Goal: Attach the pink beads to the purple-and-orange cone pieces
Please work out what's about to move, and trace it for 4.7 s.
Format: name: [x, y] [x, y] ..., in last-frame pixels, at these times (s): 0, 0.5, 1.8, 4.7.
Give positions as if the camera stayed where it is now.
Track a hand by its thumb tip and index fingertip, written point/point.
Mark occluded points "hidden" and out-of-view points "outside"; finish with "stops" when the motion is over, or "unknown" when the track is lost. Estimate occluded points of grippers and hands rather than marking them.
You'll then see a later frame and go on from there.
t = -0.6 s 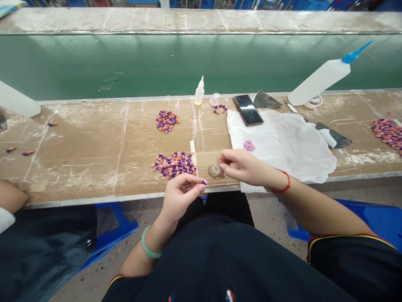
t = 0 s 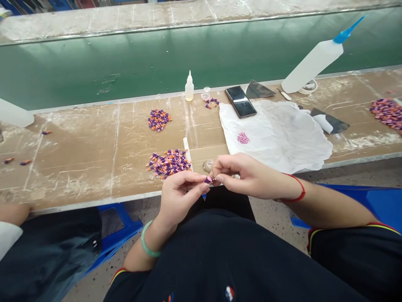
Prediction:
left hand: [213, 185]/[208, 182] [217, 186]/[212, 183] [207, 183]/[219, 188] [150, 172]/[144, 173]
right hand: [215, 180]/[221, 183] [222, 182]/[223, 186] [230, 167]/[222, 171] [239, 136]/[238, 139]

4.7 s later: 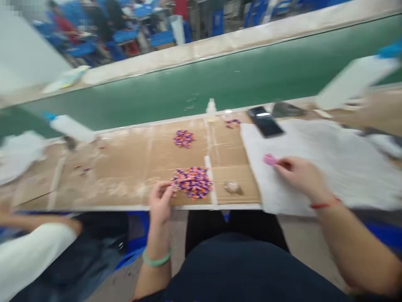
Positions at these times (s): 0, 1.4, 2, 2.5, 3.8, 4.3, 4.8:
tiny pink bead: hidden hidden hidden [282, 161] hidden [251, 191] hidden
left hand: [178, 186]/[172, 186] [179, 189]/[177, 189] [187, 184]/[183, 182] [188, 185]/[185, 183] [249, 194]/[252, 200] [247, 195]/[245, 200] [242, 192]/[242, 198]

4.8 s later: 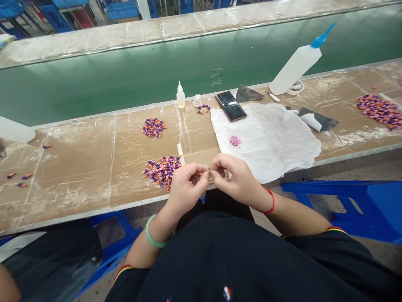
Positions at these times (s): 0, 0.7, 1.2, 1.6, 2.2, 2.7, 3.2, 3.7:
purple-and-orange cone piece: [208, 174] [184, 186] [183, 184] [187, 183] [194, 182] [196, 181] [196, 180] [201, 183]
left hand: [207, 174]/[208, 180] [185, 183]/[182, 184] [187, 186]/[183, 185] [190, 187]/[186, 185] [199, 185]/[194, 182] [200, 185]/[195, 182] [200, 185]/[195, 182] [203, 186]/[197, 184]
right hand: [212, 172]/[217, 177] [208, 166]/[212, 168] [202, 167]/[207, 169] [199, 176]/[204, 176] [199, 182]/[204, 184] [201, 181]/[206, 184] [203, 181]/[207, 186] [205, 182]/[209, 189]

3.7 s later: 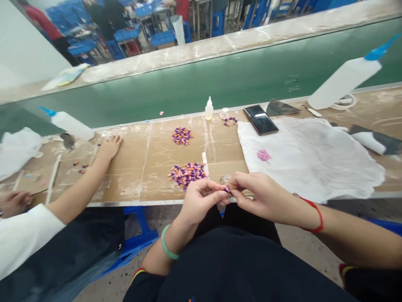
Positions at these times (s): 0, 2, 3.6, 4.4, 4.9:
purple-and-orange cone piece: [227, 190] [215, 178] hidden [174, 143] [174, 143]
purple-and-orange cone piece: hidden hidden hidden [192, 164] [219, 170]
tiny pink bead: [231, 193] [227, 181] hidden hidden hidden
right hand: [231, 190]/[235, 197] [231, 186]/[229, 183] [289, 167]/[283, 169] [266, 161]/[265, 163] [267, 162]/[268, 167]

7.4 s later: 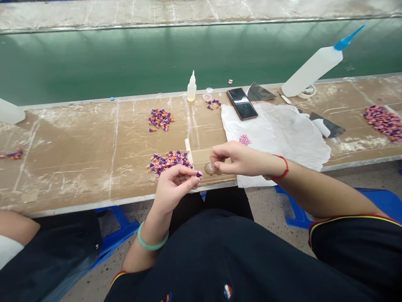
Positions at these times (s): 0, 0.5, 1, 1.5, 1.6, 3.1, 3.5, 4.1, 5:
purple-and-orange cone piece: [199, 174] [214, 178] [215, 179] [213, 176] [213, 177] [218, 179] [181, 170] [148, 162] [153, 131]
left hand: [204, 179]/[196, 176] [219, 183]/[210, 180] [221, 183]/[211, 181] [215, 181]/[211, 181] [215, 180]/[210, 180] [218, 180]/[220, 185] unknown
right hand: [217, 168]/[220, 168] [224, 179]/[221, 181] [223, 181]/[225, 183] [217, 177]/[223, 180] [216, 177]/[223, 180] [227, 176]/[232, 188] unknown

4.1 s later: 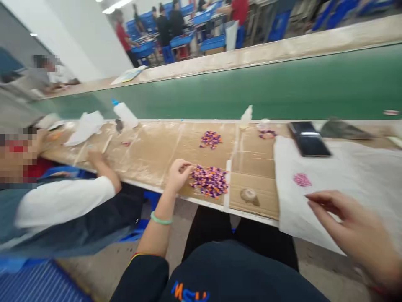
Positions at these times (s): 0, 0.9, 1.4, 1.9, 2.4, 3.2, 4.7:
purple-and-orange cone piece: [193, 167] [204, 145] hidden hidden hidden hidden hidden
purple-and-orange cone piece: hidden hidden hidden hidden hidden [208, 176] [263, 200]
tiny pink bead: hidden hidden hidden hidden hidden [302, 183] [270, 200]
left hand: [193, 166]/[194, 167] [201, 147]/[206, 148] [213, 158]/[212, 158] [218, 170]/[211, 172] [214, 176]/[208, 177] [211, 179]/[205, 180] [268, 209]/[262, 200]

